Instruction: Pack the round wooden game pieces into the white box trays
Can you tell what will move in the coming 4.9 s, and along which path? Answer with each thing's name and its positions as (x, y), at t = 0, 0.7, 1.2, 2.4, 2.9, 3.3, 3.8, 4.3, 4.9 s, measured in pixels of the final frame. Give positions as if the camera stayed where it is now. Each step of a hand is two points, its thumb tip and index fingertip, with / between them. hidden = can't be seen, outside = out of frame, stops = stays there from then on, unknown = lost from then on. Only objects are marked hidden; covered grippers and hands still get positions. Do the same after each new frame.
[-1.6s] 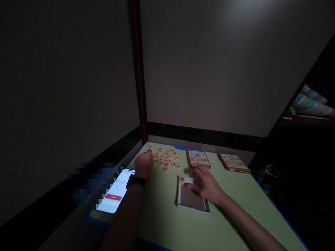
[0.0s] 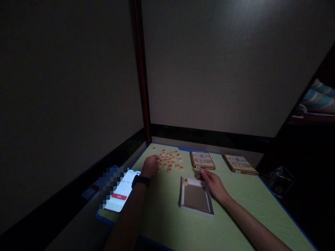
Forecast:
round wooden game piece: hidden hidden hidden hidden hidden (181, 163) (189, 168) (192, 184) (190, 184)
left hand: (156, 161)/(159, 160) (152, 155)/(154, 152) (157, 157)/(160, 157) (165, 162)/(166, 163) (167, 162)/(169, 163) (169, 163)/(171, 163) (191, 167)/(191, 170) (187, 168)/(186, 166) (187, 173)/(187, 167)
right hand: (201, 169)/(199, 180) (200, 169)/(199, 180) (200, 170)/(199, 179) (171, 155)/(170, 149) (184, 168)/(180, 166) (184, 168)/(181, 163) (190, 172)/(186, 167) (191, 187)/(196, 186) (194, 186)/(192, 185)

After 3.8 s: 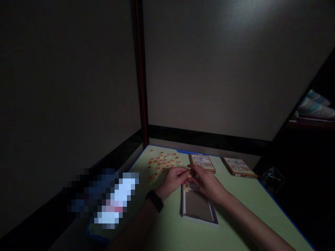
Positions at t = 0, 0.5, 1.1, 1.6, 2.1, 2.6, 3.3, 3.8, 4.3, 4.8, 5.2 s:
round wooden game piece: (191, 174) (194, 190) (191, 190) (191, 189) (192, 191) hidden hidden hidden hidden hidden hidden
round wooden game piece: hidden (184, 171) (185, 173) (186, 172) (193, 182) (192, 188) stops
left hand: (192, 173)/(192, 175) (188, 173)/(186, 170) (187, 178)/(187, 171) (187, 178)/(188, 170) (196, 185)/(194, 176) (190, 194)/(193, 183) (187, 192)/(192, 184) (165, 161)/(167, 158) (155, 159)/(159, 160) (150, 152)/(152, 150) (149, 154)/(151, 150)
right hand: (191, 177)/(187, 172) (192, 193)/(197, 192) (195, 192)/(193, 191) (194, 192)/(193, 192) (195, 186)/(190, 179) (194, 191)/(189, 184) (193, 191)/(189, 185) (198, 180)/(195, 179) (204, 173)/(200, 180) stops

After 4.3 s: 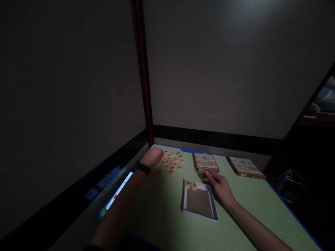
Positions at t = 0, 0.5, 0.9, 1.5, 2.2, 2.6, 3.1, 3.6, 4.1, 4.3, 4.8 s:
round wooden game piece: hidden hidden hidden hidden hidden hidden (197, 161) (203, 181) (200, 196) (200, 200) (196, 199)
left hand: (159, 157)/(163, 159) (155, 150)/(157, 149) (154, 153)/(156, 148) (156, 152)/(158, 151) (176, 150)/(177, 150) (178, 154)/(181, 153) (199, 165)/(199, 158) (203, 187)/(200, 176) (190, 172)/(191, 169) (192, 174)/(191, 172) (192, 173)/(188, 175)
right hand: (206, 172)/(203, 179) (205, 172)/(203, 181) (206, 171)/(202, 181) (206, 171)/(202, 182) (205, 172)/(202, 182) (205, 172)/(202, 183) (208, 176)/(208, 168) (204, 186)/(201, 179) (202, 197)/(199, 200) (203, 204)/(198, 206) (200, 204)/(197, 203)

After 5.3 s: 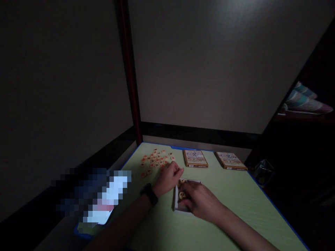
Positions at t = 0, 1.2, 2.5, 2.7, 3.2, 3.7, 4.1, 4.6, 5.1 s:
round wooden game piece: hidden (179, 168) (190, 181) (190, 182) (184, 187) (180, 191) stops
left hand: (182, 170)/(178, 173) (180, 172)/(182, 167) (190, 180)/(187, 175) (192, 184)/(188, 176) (187, 189)/(188, 176) (181, 174)/(176, 183) (180, 175)/(176, 187) (179, 175)/(176, 187) (176, 167)/(177, 172)
right hand: (185, 201)/(181, 195) (187, 184)/(184, 183) (186, 184)/(190, 182) (185, 184)/(190, 184) (184, 191)/(180, 186) (180, 196)/(180, 192) (179, 194)/(177, 189) (180, 194)/(178, 190) (185, 188)/(187, 187)

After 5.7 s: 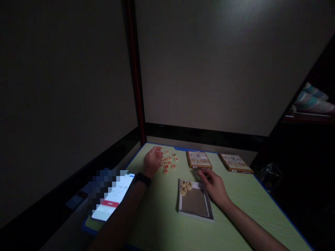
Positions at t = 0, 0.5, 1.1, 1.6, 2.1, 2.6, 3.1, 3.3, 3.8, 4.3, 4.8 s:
round wooden game piece: (174, 155) (174, 155) (174, 155) (174, 155) (182, 159) (191, 163) (201, 174) (200, 179) (196, 194) (191, 194) (189, 193)
round wooden game piece: (159, 151) (159, 151) hidden hidden hidden hidden (194, 167) (187, 165) (188, 169) stops
left hand: (160, 153)/(161, 149) (149, 156)/(154, 148) (162, 151)/(162, 150) (167, 149)/(167, 149) (175, 155)/(175, 155) (190, 165)/(195, 159) (196, 173)/(191, 166) (189, 168)/(184, 164) (189, 171)/(187, 169) (191, 173)/(188, 171) (189, 174)/(189, 170)
right hand: (199, 172)/(198, 175) (198, 172)/(197, 177) (198, 172)/(196, 179) (197, 173)/(196, 179) (197, 173)/(196, 179) (200, 175)/(198, 166) (202, 178)/(200, 169) (201, 183)/(198, 178) (201, 200)/(194, 195) (195, 197)/(193, 196) (191, 195)/(192, 195)

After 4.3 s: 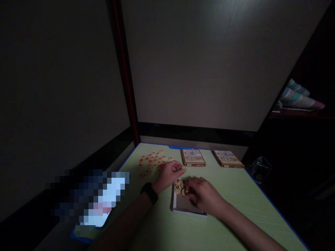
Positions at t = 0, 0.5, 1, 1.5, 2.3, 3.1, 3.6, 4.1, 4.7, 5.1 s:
round wooden game piece: (182, 168) (180, 168) (186, 181) (185, 189) stops
left hand: (185, 170)/(183, 169) (183, 172)/(183, 168) (190, 188)/(192, 168) (179, 180)/(186, 170) (179, 191)/(183, 183) (177, 196)/(180, 187) (177, 195)/(180, 187) (179, 197)/(180, 187) stops
right hand: (190, 194)/(187, 193) (186, 192)/(186, 192) (189, 184)/(181, 174) (187, 195)/(183, 190) (187, 194)/(182, 188) (188, 193)/(186, 191) (189, 194)/(187, 192) (190, 194)/(188, 194) stops

